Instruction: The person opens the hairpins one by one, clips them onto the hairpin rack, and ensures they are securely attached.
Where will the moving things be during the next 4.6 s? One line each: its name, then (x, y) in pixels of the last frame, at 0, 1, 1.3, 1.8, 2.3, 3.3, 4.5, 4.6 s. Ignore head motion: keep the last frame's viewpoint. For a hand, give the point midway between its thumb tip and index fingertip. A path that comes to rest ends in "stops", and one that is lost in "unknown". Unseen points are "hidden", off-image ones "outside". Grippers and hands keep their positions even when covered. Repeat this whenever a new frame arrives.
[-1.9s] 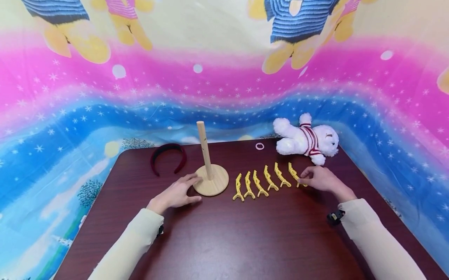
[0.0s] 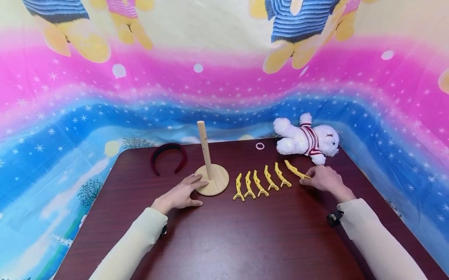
yellow hair clip: (297, 172) (282, 168) (277, 167) (264, 167) (252, 168) (229, 170) (209, 169) (209, 169)
right hand: (306, 181) (295, 174) (290, 174) (278, 173) (266, 173) (242, 173) (222, 171) (221, 171)

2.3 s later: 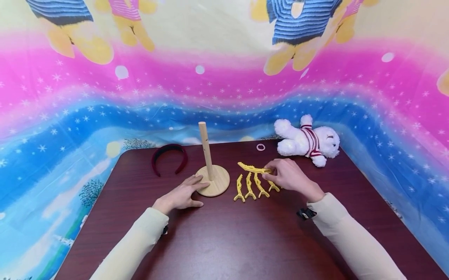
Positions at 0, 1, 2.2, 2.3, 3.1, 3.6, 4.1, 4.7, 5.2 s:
yellow hair clip: (253, 169) (230, 171) (210, 170) (210, 170) (212, 168) stops
right hand: (267, 174) (243, 174) (223, 172) (222, 171) (224, 169) (226, 169) (238, 168) (255, 167) (270, 169)

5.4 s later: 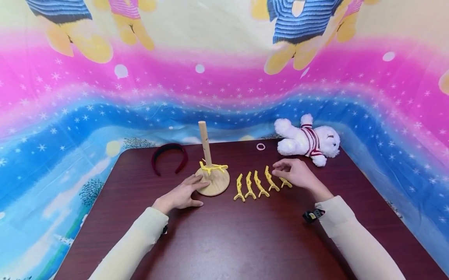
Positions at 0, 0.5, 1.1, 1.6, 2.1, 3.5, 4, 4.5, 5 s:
yellow hair clip: (284, 180) (284, 180) (281, 175) (280, 175) (282, 176) (267, 165) (254, 163) (241, 163) (226, 165)
right hand: (276, 170) (285, 178) (286, 181) (290, 183) (292, 185) (279, 171) (267, 168) (255, 168) (241, 169)

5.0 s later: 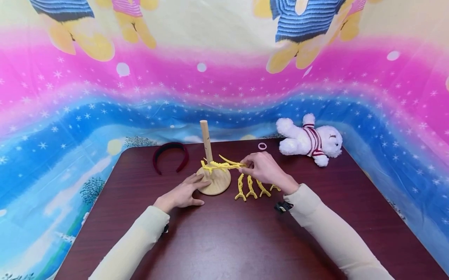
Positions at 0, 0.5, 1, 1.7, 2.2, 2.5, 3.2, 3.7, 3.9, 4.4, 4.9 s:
yellow hair clip: (227, 164) (217, 163) (211, 162) stops
right hand: (242, 169) (231, 167) (225, 166) (223, 164) (225, 164) (226, 164) (240, 163) (254, 165) (258, 166) (269, 173) (276, 182)

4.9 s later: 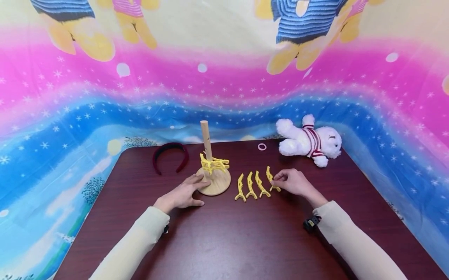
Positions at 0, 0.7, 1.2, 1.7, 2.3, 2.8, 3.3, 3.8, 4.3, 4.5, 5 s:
yellow hair clip: (271, 179) (271, 177) (273, 176) (274, 176) (275, 171) (273, 169) (264, 163) (253, 159) (239, 157) (233, 157) (222, 157)
right hand: (276, 182) (281, 183) (283, 186) (286, 187) (286, 178) (284, 174) (277, 168) (265, 165) (254, 161) (248, 161) (236, 160)

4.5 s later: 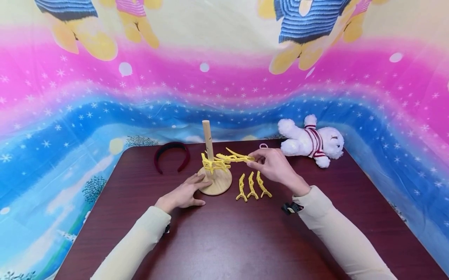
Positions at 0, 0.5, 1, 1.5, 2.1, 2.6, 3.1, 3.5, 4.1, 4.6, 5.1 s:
yellow hair clip: (234, 157) (223, 157) (214, 156) stops
right hand: (250, 161) (238, 160) (229, 158) (225, 158) (225, 157) (228, 157) (241, 161) (253, 164) (263, 177) (266, 188) (268, 189)

